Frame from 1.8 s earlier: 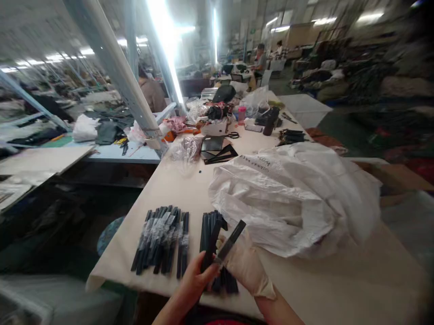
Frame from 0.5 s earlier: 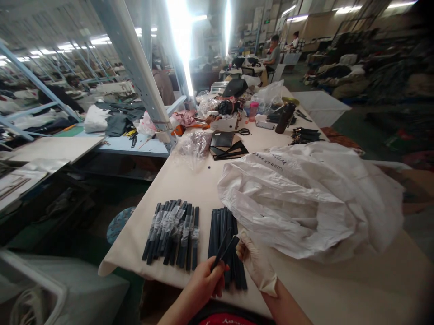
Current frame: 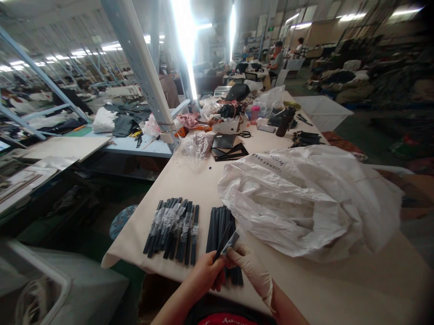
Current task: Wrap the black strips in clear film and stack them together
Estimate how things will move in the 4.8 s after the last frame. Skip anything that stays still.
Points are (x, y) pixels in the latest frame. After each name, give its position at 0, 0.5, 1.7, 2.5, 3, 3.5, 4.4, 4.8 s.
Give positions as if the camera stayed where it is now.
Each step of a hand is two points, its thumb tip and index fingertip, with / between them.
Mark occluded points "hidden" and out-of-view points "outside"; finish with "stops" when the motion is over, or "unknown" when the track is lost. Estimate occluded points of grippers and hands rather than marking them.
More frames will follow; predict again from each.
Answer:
black strip: (222, 253) (239, 262) hidden hidden hidden hidden hidden hidden
black strip: (220, 247) (209, 253) (200, 240) (229, 247) (216, 248) (212, 264) (220, 246) (207, 262)
clear film sleeve: (231, 243) (240, 261) hidden hidden hidden hidden hidden hidden
clear film sleeve: hidden hidden hidden (238, 270) (242, 240) (244, 241) (247, 241) (263, 235)
left hand: (225, 257)/(224, 269) (229, 263)/(223, 273) (215, 221)/(215, 227) (255, 264)/(253, 251) (228, 262)/(227, 266) (227, 279)/(227, 277) (236, 254)/(235, 262) (229, 267)/(227, 267)
right hand: (232, 248)/(229, 251) (252, 242)/(236, 239) (278, 198)/(279, 204) (258, 247)/(242, 240) (251, 248)/(246, 248) (258, 244)/(249, 242) (260, 239)/(255, 247) (261, 238)/(259, 246)

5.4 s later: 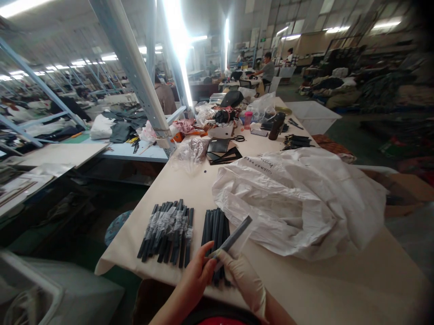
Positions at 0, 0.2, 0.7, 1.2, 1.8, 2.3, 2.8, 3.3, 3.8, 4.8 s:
black strip: (221, 249) (213, 258) (209, 250) (189, 232) (189, 232) (189, 232) (189, 232) (189, 232) (189, 232) hidden
black strip: hidden hidden hidden hidden (209, 235) (221, 267) (215, 260) (219, 258) (227, 247) (194, 230)
black strip: hidden hidden hidden hidden (207, 232) (212, 252) (206, 254) (202, 252) (204, 247) (189, 224)
clear film sleeve: (234, 243) (222, 253) (210, 247) (189, 233) (189, 233) (189, 233) (189, 233) (189, 233) (189, 233) hidden
clear film sleeve: hidden hidden (232, 241) (234, 247) (245, 241) (243, 241) (239, 242) (233, 244) (231, 246) (194, 231)
left hand: (211, 261)/(210, 246) (212, 262)/(211, 269) (195, 250)/(195, 261) (199, 234)/(195, 228) (209, 243)/(208, 240) (214, 276)/(214, 273) (210, 271)/(208, 272) (207, 268)/(207, 270) (210, 259)/(206, 264) (194, 225)/(192, 236)
right hand: (225, 249)/(219, 252) (232, 239)/(223, 242) (210, 235)/(200, 239) (223, 230)/(221, 238) (246, 232)/(245, 233) (248, 234)/(245, 238) (240, 243)/(236, 239) (222, 251)/(218, 248) (221, 239)/(206, 239) (247, 188)/(247, 193)

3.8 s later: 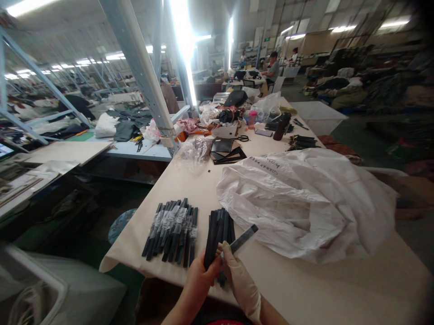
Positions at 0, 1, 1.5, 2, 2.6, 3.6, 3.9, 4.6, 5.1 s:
black strip: (235, 246) (200, 230) stops
black strip: (213, 246) (196, 222) (233, 234) (244, 247) (220, 254) (229, 231) (226, 229) (230, 258) (239, 268)
black strip: hidden (193, 221) (230, 232) (241, 246) (218, 253) (228, 230) (225, 228) (224, 248) (231, 253)
black strip: hidden (192, 219) hidden hidden hidden hidden hidden (220, 247) (227, 251)
clear film sleeve: (237, 245) (199, 229) (199, 229) (199, 229) hidden hidden hidden hidden hidden
clear film sleeve: hidden hidden (247, 230) (261, 241) (229, 269) (244, 248) (246, 245) (249, 239) (259, 241)
left hand: (220, 258)/(216, 263) (202, 223)/(199, 234) (242, 224)/(239, 233) (260, 244)/(253, 246) (229, 246)/(230, 244) (227, 235)/(235, 235) (228, 235)/(229, 232) (234, 263)/(233, 272) (241, 262)/(235, 270)
right hand: (232, 238)/(216, 237) (254, 186)/(254, 192) (254, 252)/(244, 243) (261, 255)/(252, 250) (244, 253)/(243, 266) (247, 258)/(242, 262) unknown

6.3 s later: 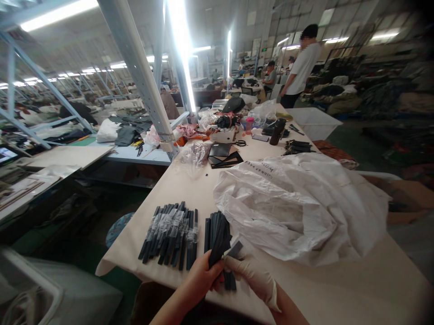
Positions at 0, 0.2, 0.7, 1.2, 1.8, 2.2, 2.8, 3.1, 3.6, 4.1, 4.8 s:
black strip: (222, 264) (232, 257) (225, 241) (189, 229) (192, 231) (193, 231) (189, 236) stops
black strip: (218, 251) (212, 255) (206, 246) (180, 237) (191, 242) (197, 240) (203, 248) (198, 243) (206, 261) (215, 255) (216, 249)
black strip: (214, 250) (206, 257) (203, 246) (177, 238) (189, 243) (194, 244) (201, 247) (196, 244) (201, 254) (197, 261) (195, 255)
clear film sleeve: (235, 250) (247, 244) (229, 236) (189, 231) stops
clear film sleeve: hidden hidden hidden (216, 253) (217, 249) (226, 259) (220, 254) (216, 238) (223, 244) (227, 242) (214, 251)
left hand: (221, 265)/(218, 269) (219, 269)/(216, 271) (212, 256)/(209, 261) (184, 238)/(185, 246) (195, 244)/(196, 248) (199, 243)/(197, 243) (209, 241)/(210, 250) (208, 250)/(204, 253) (206, 259)/(206, 266) (205, 261)/(207, 261) (205, 255)/(200, 268)
right hand: (230, 255)/(229, 266) (234, 248)/(232, 252) (227, 235)/(219, 238) (212, 229)/(209, 230) (226, 227)/(215, 227) (235, 237)/(224, 235) (231, 233)/(221, 232) (208, 241)/(202, 242) (226, 234)/(224, 242) (216, 245)/(213, 247) (221, 231)/(206, 229)

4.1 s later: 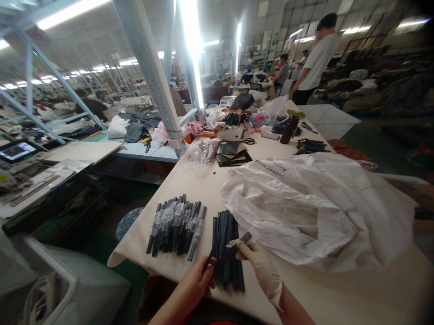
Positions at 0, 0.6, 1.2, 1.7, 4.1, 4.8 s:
black strip: (209, 259) (208, 253) (186, 223) (228, 229) (191, 219) hidden
clear film sleeve: (241, 242) (228, 250) hidden hidden hidden hidden
clear film sleeve: hidden hidden (268, 213) (258, 219) hidden hidden
left hand: (218, 260)/(220, 260) (218, 254)/(213, 267) (189, 224)/(189, 227) (229, 231)/(230, 241) (195, 224)/(192, 222) (237, 233)/(237, 235)
right hand: (230, 245)/(225, 247) (235, 231)/(219, 228) (268, 201)/(266, 208) (257, 215)/(258, 220) unknown

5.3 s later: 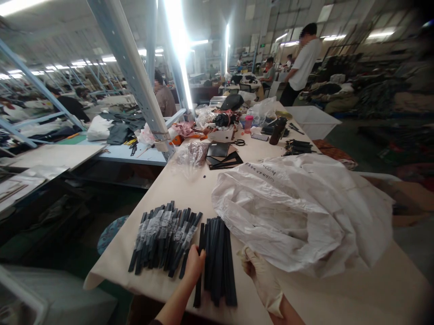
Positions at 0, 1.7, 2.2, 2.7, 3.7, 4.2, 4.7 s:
black strip: (200, 264) (221, 240) hidden hidden hidden hidden hidden
black strip: (203, 253) (204, 245) (163, 241) (224, 252) (217, 295) (216, 272) (211, 285)
clear film sleeve: (244, 255) (215, 249) hidden hidden hidden hidden hidden
clear film sleeve: hidden hidden hidden hidden (242, 271) (225, 262) (216, 279)
left hand: (203, 250)/(203, 252) (207, 256)/(206, 264) (166, 232)/(167, 238) (226, 258)/(230, 261) (214, 304)/(215, 317) unknown
right hand: (246, 249)/(244, 253) (223, 229)/(212, 230) (257, 201)/(255, 203) unknown

